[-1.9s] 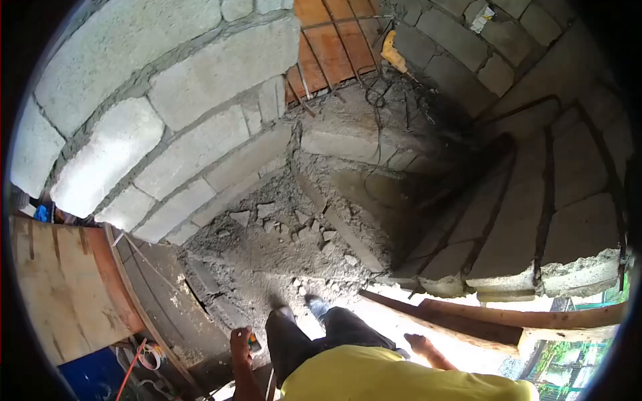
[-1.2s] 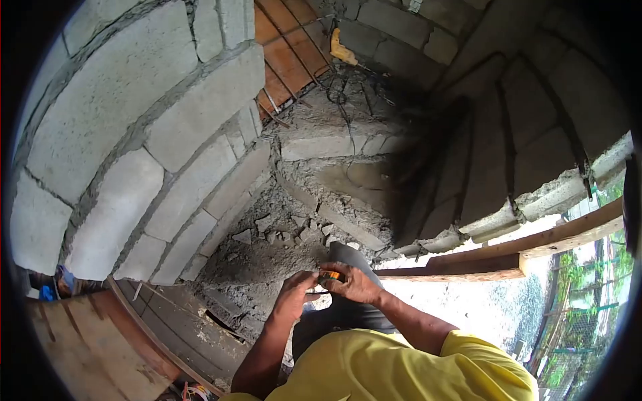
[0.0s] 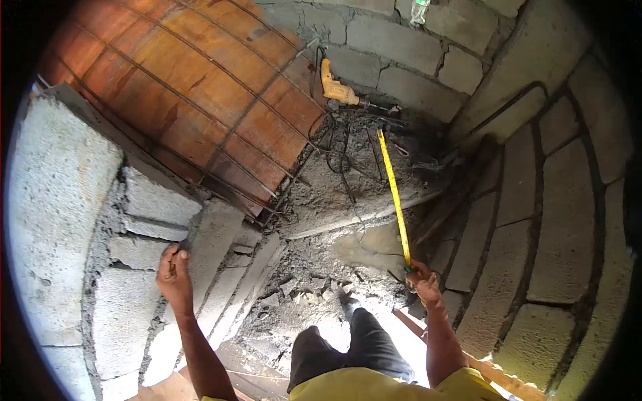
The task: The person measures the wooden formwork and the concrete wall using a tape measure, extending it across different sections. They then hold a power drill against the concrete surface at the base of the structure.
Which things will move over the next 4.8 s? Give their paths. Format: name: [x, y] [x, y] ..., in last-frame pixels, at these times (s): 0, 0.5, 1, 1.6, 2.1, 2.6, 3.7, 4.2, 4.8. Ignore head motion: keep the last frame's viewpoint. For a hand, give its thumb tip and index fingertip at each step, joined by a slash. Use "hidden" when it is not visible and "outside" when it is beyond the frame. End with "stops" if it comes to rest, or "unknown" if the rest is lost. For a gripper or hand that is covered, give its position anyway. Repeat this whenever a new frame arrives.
tape measure with yellow blade: [410, 274] [397, 283] [286, 278] [383, 277] [371, 41] [452, 44] [532, 69] [420, 49] [474, 70]
left hand: [183, 253]/[179, 248] [181, 257]/[174, 247] [264, 246]/[275, 254] [230, 77]/[242, 91] outside/[319, 7] outside outside outside outside
right hand: [409, 274]/[410, 263] [399, 290]/[399, 275] [280, 293]/[286, 268] [382, 262]/[372, 255] [368, 48]/[368, 48] [467, 126]/[458, 125] [515, 168]/[509, 175] [418, 86]/[410, 88] [454, 172]/[444, 160]

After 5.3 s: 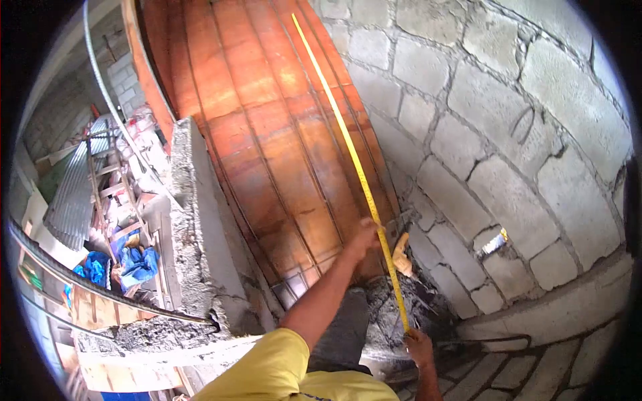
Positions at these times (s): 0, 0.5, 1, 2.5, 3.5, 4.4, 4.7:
tape measure with yellow blade: [410, 337] [415, 310] [439, 369] [400, 301] [403, 296] [402, 306] [409, 303]
left hand: [377, 223]/[380, 224] [368, 191]/[370, 192] [370, 172]/[369, 177] [359, 306]/[345, 287] [360, 294]/[347, 285] stops
right hand: [406, 337]/[406, 333] [411, 314]/[416, 304] [433, 366]/[435, 361] [401, 305]/[399, 302] [398, 295]/[402, 301] [398, 308]/[399, 306] [407, 300]/[409, 302]

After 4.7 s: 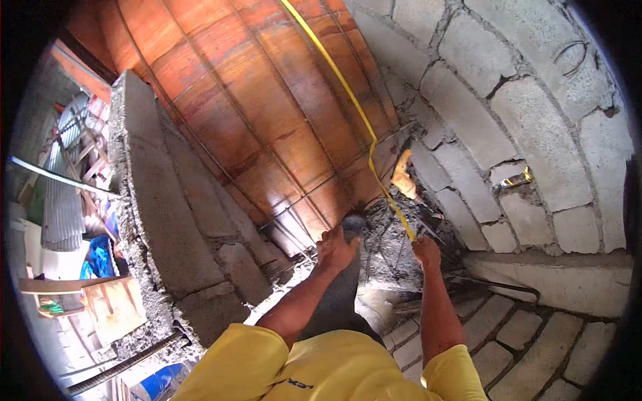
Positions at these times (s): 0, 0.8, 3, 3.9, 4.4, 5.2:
tape measure with yellow blade: [416, 245] [422, 266] [444, 326] [489, 208] [514, 210] [418, 161]
left hand: [357, 241]/[339, 228] [358, 244]/[342, 230] [373, 163]/[375, 163] [370, 60]/[370, 70] [382, 63]/[381, 67] [348, 76]/[339, 85]
right hand: [415, 243]/[417, 243] [420, 266]/[423, 263] [437, 328]/[438, 326] [471, 236]/[466, 236] [496, 219]/[492, 222] [414, 169]/[414, 173]

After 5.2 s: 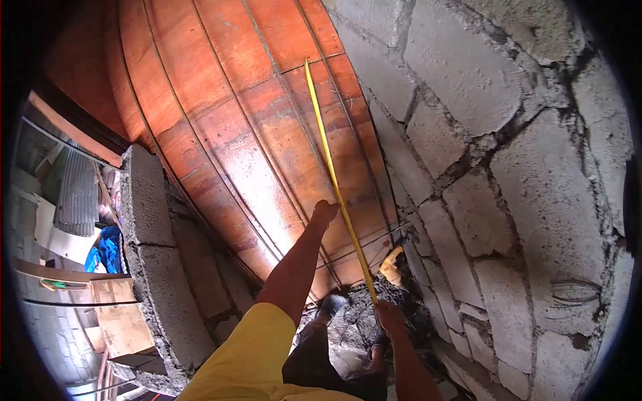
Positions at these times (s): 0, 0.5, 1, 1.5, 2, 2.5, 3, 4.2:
tape measure with yellow blade: [378, 308] [360, 219] [406, 323] [403, 287] [390, 220] [422, 323] [384, 266] [384, 238]
left hand: [340, 203]/[330, 212] [352, 202]/[356, 205] [338, 129]/[341, 131] [366, 190]/[368, 186] [373, 166]/[379, 169] [340, 109]/[344, 112] [327, 284]/[333, 283] [280, 330]/[272, 326]
right hand: [375, 309]/[377, 308] [358, 217]/[357, 217] [403, 316]/[404, 314] [402, 288]/[402, 286] [387, 219]/[390, 218] [413, 312]/[415, 309] [381, 262]/[382, 268] [378, 236]/[376, 233]

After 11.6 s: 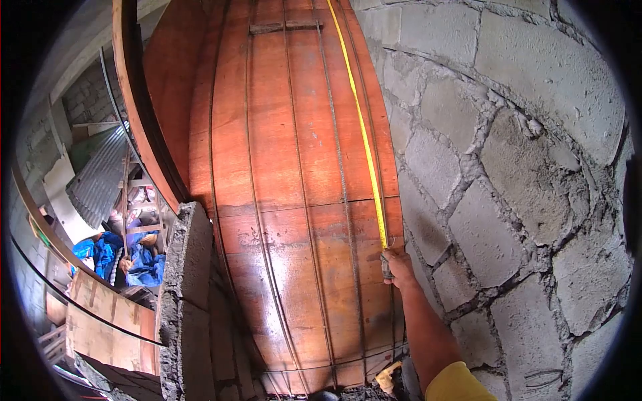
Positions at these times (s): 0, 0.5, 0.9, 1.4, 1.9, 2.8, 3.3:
tape measure with yellow blade: hidden hidden hidden [392, 379] outside outside [406, 397]

